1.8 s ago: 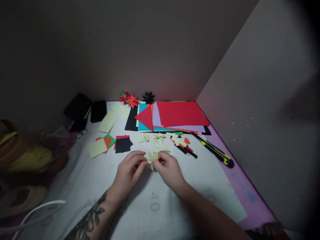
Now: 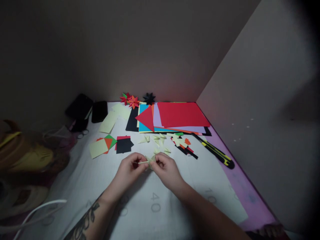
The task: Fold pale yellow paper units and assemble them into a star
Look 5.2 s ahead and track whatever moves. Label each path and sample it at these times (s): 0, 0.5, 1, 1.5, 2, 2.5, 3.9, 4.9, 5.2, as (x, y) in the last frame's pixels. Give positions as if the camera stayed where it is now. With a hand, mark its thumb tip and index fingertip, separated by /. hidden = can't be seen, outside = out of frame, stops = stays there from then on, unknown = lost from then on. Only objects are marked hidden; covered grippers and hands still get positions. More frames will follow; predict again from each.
pale yellow paper star assembly: (151, 162) (149, 163) (150, 163) (152, 165) (151, 165) (150, 161) (152, 162) (172, 147) (170, 147)
folded pale yellow paper unit: (145, 139) (145, 139) (145, 139) (145, 139) (145, 139) (145, 139) (145, 139) (148, 136) (150, 145)
left hand: (148, 162)/(146, 164) (145, 158)/(142, 167) (145, 156)/(141, 166) (148, 161)/(147, 164) (144, 158)/(143, 163) (148, 162)/(144, 170) (151, 163)/(147, 168) (149, 139)/(148, 137) (149, 143)/(147, 145)
right hand: (153, 162)/(159, 169) (151, 163)/(159, 168) (151, 162)/(158, 168) (152, 163)/(157, 168) (153, 161)/(156, 166) (154, 156)/(154, 163) (153, 160)/(156, 164) (177, 141)/(180, 146) (172, 145)/(175, 150)

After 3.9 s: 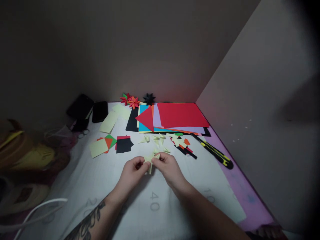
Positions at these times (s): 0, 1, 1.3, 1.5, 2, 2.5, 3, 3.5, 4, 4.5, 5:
pale yellow paper star assembly: (151, 161) (171, 146) (169, 146) (162, 151) (156, 155) (157, 157) (154, 158) stops
folded pale yellow paper unit: (145, 139) (148, 136) (150, 144) (149, 156) (148, 158) (149, 159) hidden hidden hidden hidden hidden
left hand: (150, 162)/(147, 167) (148, 139)/(147, 137) (149, 142)/(147, 145) (150, 152)/(146, 155) (149, 157)/(146, 160) (149, 158)/(147, 160) (148, 157)/(144, 157) (147, 155)/(142, 157) (148, 156)/(143, 157) stops
right hand: (152, 159)/(155, 163) (176, 141)/(179, 146) (171, 145)/(174, 150) (163, 151)/(165, 154) (159, 152)/(161, 156) (159, 154)/(161, 156) (155, 156)/(159, 161) (153, 158)/(158, 163) (153, 159)/(158, 164) (151, 160)/(155, 160) (152, 160)/(158, 153)

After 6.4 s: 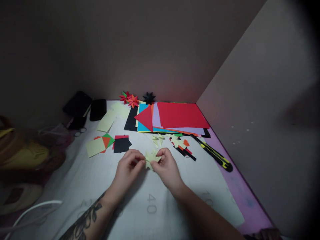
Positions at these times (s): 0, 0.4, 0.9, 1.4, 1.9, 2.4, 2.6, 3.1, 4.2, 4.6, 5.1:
left hand: (143, 160)/(144, 161) (143, 161)/(145, 161) (143, 160)/(145, 160) (141, 160)/(144, 161) (139, 161)/(144, 164) (142, 159)/(141, 162) (142, 158)/(142, 160) (146, 161)/(147, 158) (143, 156)/(137, 168) (146, 161)/(143, 153) (144, 158)/(144, 152)

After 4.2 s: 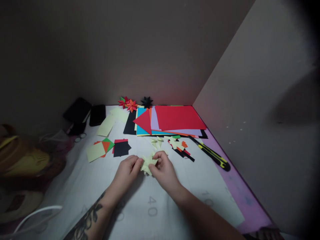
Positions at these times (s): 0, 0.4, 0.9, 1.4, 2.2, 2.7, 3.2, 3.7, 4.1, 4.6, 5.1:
pale yellow paper star assembly: (149, 165) (149, 163) (150, 166) (151, 163) (150, 165) (150, 164) (150, 163) (149, 163) (149, 165) (149, 164) (177, 144)
left hand: (142, 159)/(137, 170) (146, 163)/(142, 155) (144, 160)/(143, 155) (143, 160)/(141, 165) (145, 160)/(143, 166) (144, 159)/(142, 166) (148, 163)/(146, 168) (147, 162)/(145, 167) (147, 165)/(145, 160) (150, 167)/(145, 159) (150, 153)/(150, 155)
right hand: (150, 166)/(154, 160) (150, 165)/(155, 159) (151, 164)/(155, 159) (153, 161)/(159, 158) (152, 163)/(156, 159) (151, 162)/(158, 159) (151, 161)/(158, 158) (148, 164)/(153, 159) (149, 165)/(154, 158) (152, 164)/(156, 157) (181, 142)/(187, 140)

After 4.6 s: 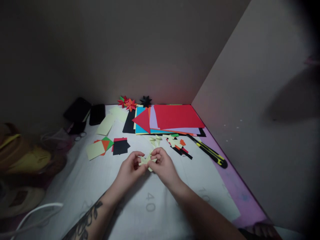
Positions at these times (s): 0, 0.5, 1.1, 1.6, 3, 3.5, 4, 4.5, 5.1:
pale yellow paper star assembly: (147, 161) (175, 142) (169, 146) (156, 156) (151, 161) stops
folded pale yellow paper unit: hidden (153, 153) (155, 156) (145, 162) (145, 160) (144, 160) hidden hidden hidden
left hand: (148, 164)/(144, 156) (149, 151)/(148, 154) (155, 152)/(151, 154) (148, 159)/(145, 161) (148, 161)/(142, 161) (148, 160)/(142, 162) (147, 159)/(144, 163) (147, 159)/(145, 163) (149, 161)/(145, 159)
right hand: (150, 162)/(154, 155) (179, 140)/(185, 138) (171, 147)/(176, 143) (158, 157)/(160, 153) (152, 160)/(156, 155) stops

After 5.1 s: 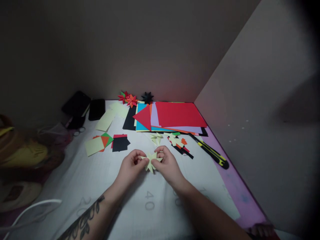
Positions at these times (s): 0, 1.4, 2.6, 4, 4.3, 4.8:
left hand: (149, 159)/(145, 157) (143, 160)/(143, 164) (148, 160)/(147, 161) (150, 163)/(143, 157) (151, 165)/(144, 157) (150, 166)/(145, 156)

